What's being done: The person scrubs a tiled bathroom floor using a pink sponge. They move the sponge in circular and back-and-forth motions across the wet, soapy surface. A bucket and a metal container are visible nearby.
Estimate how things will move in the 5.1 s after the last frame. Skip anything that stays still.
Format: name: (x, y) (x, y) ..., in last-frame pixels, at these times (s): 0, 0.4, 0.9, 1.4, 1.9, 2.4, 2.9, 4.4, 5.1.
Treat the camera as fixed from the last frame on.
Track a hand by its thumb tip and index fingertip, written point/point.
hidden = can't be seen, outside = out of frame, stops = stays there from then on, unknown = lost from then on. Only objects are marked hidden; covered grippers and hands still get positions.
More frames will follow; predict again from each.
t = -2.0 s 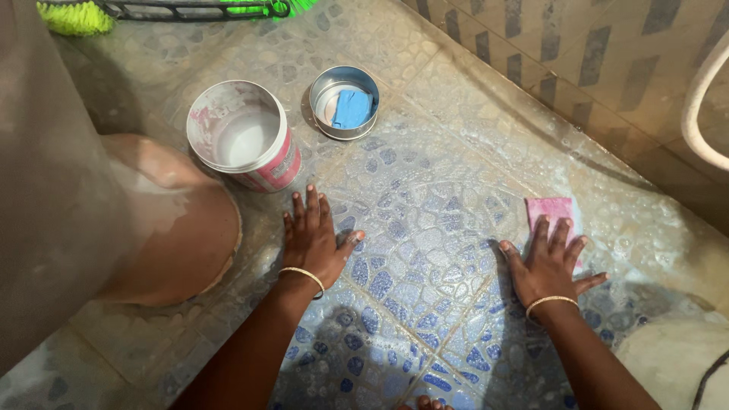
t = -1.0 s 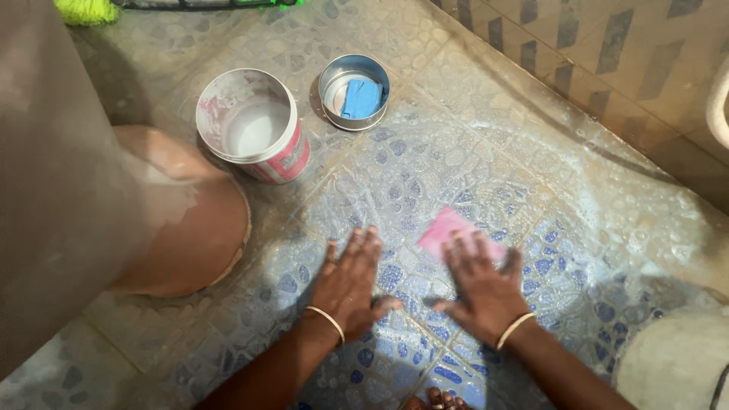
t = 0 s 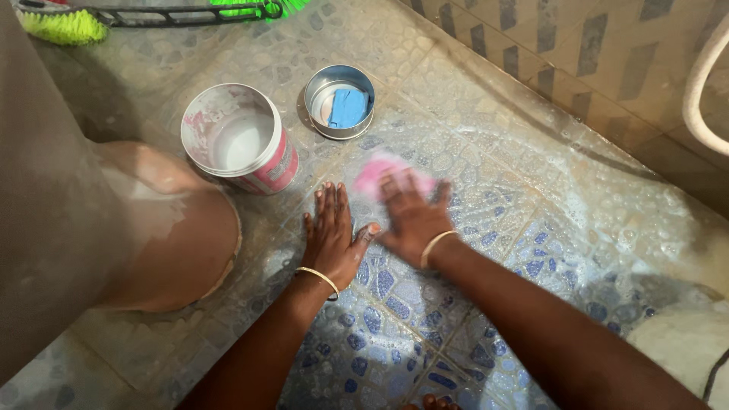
pink sponge: (390, 180) (463, 247) (506, 196) (376, 280) (372, 286) (424, 143) (430, 267) (442, 186) (409, 295)
left hand: (376, 224)/(338, 183) (391, 242)/(352, 198) (377, 227)/(338, 190) (364, 228)/(323, 196) (351, 231)/(310, 202) (371, 245)/(325, 208) (426, 306)/(394, 243) (397, 249)/(372, 196) (358, 236)/(319, 201)
right hand: (364, 235)/(383, 179) (409, 300)/(453, 243) (451, 229)/(495, 188) (369, 356)/(368, 287) (357, 371)/(355, 294) (396, 181)/(420, 139) (405, 340)/(420, 273) (406, 241)/(426, 191) (385, 379)/(393, 301)

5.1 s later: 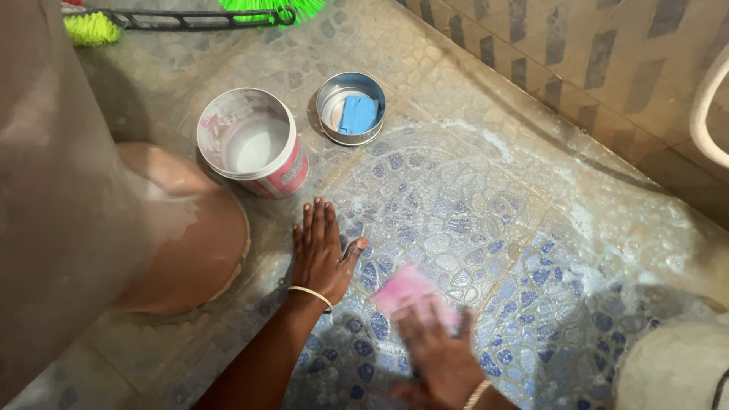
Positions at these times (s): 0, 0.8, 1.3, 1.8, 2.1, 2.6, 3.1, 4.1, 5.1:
pink sponge: (412, 298) (489, 262) (476, 191) (487, 207) (472, 211) (509, 299) (578, 270) (633, 227) outside
left hand: (363, 239)/(325, 203) (370, 244)/(332, 205) (386, 263)/(353, 213) (419, 281)/(389, 221) (399, 273)/(368, 219) (404, 307)/(373, 250) (378, 271)/(345, 220) (392, 267)/(357, 214) (394, 266)/(361, 214)
right hand: (388, 382)/(397, 304) (435, 325)/(477, 267) (438, 239)/(472, 192) (442, 255)/(479, 209) (438, 267)/(467, 217) (447, 343)/(501, 303) (513, 286)/(573, 278) (584, 228)/(611, 223) (727, 237)/outside

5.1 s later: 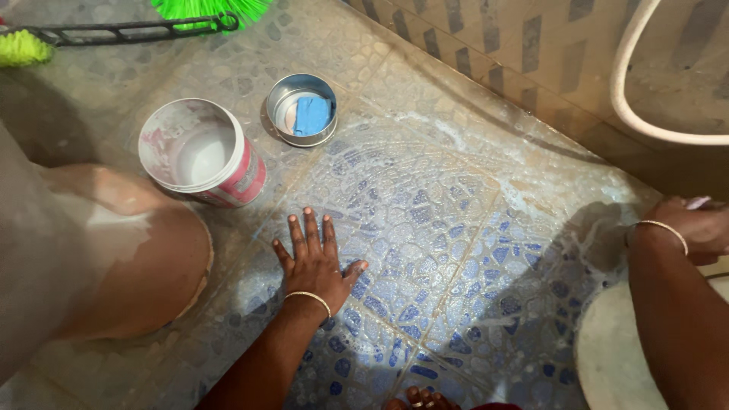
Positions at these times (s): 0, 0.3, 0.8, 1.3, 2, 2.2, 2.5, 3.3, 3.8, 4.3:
pink sponge: (697, 204) (625, 200) (518, 195) (430, 195) (342, 280) (386, 183) (486, 214) (538, 216) (419, 255) (481, 205)
left hand: (361, 262)/(324, 216) (362, 262)/(323, 215) (363, 262)/(324, 215) (409, 311)/(390, 257) (334, 248)/(294, 211) (339, 254)/(299, 214) (347, 260)/(306, 215) (334, 241)/(291, 200) (394, 302)/(377, 247) (359, 247)/(319, 204)
right hand: (658, 201)/(683, 210) (612, 247)/(640, 246) (490, 199)/(497, 201) (379, 249)/(407, 196) (334, 377)/(321, 295) (358, 254)/(372, 192) (427, 255)/(470, 206) (480, 240)/(526, 209) (388, 326)/(414, 258) (430, 238)/(475, 199)

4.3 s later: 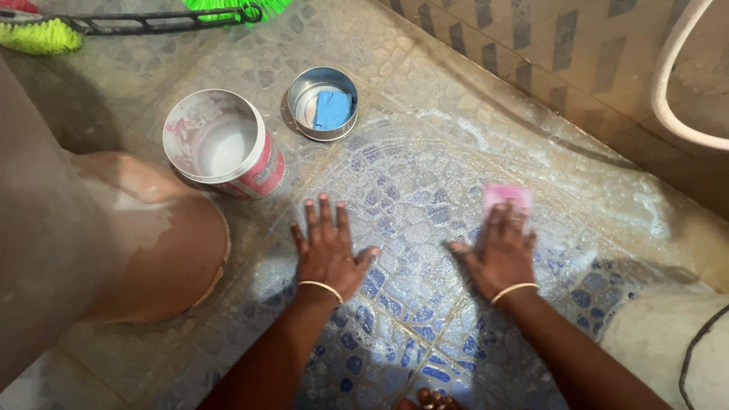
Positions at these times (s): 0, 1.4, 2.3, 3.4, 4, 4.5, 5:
pink sponge: (506, 210) (440, 212) (484, 215) (521, 234) (442, 278) (479, 192) (490, 270)
left hand: (377, 247)/(339, 201) (405, 268)/(383, 210) (393, 306)/(388, 208) (396, 306)/(389, 208) stops
right hand: (450, 241)/(500, 203) (408, 271)/(433, 215) (437, 252)/(476, 206) (467, 261)/(511, 226) (411, 343)/(431, 279) (428, 233)/(465, 187) (449, 322)/(481, 265)

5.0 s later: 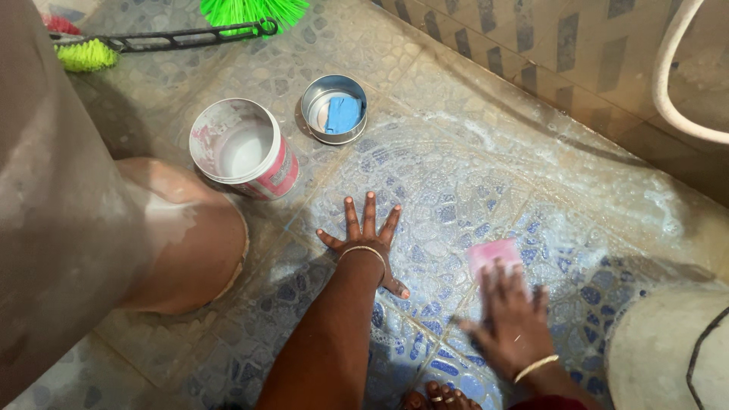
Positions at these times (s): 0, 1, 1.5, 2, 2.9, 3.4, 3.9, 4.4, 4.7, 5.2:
pink sponge: (498, 266) (516, 238) (436, 215) (493, 257) (506, 194) (438, 249) (521, 199) (406, 264) (398, 193) (485, 137)
left hand: (406, 300)/(396, 205) (413, 305)/(400, 244) (421, 286)/(410, 225) (397, 302)/(375, 241) (395, 230)/(364, 186) (422, 318)/(412, 257) (388, 235)/(356, 188) (399, 249)/(362, 205) (383, 232)/(352, 190) (378, 211)/(339, 179)
right hand: (457, 318)/(489, 262) (466, 282)/(509, 233) (408, 279)/(431, 218) (437, 315)/(480, 258) (460, 234)/(498, 190) (403, 320)/(427, 257) (469, 232)/(509, 189) (376, 348)/(388, 281) (374, 253)/(382, 198) (438, 165)/(473, 130)

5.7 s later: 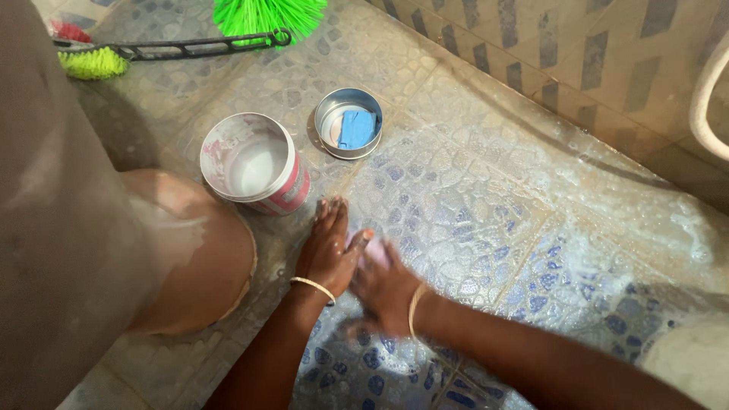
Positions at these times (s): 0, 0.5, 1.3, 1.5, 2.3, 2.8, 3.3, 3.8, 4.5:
pink sponge: (374, 253) (541, 256) (524, 197) (448, 208) (447, 277) (550, 258) (536, 234) (468, 298) (593, 312)
left hand: (369, 233)/(341, 200) (403, 291)/(370, 221) (409, 339)/(411, 226) (410, 336)/(411, 226) (415, 315)/(404, 212) (435, 304)/(402, 198) (433, 299)/(401, 195) stops
right hand: (343, 334)/(339, 272) (490, 292)/(524, 244) (465, 224)/(500, 185) (417, 258)/(429, 206) (414, 351)/(431, 282) (491, 284)/(543, 250) (486, 262)/(526, 220) (417, 362)/(443, 292) (519, 314)/(591, 308)

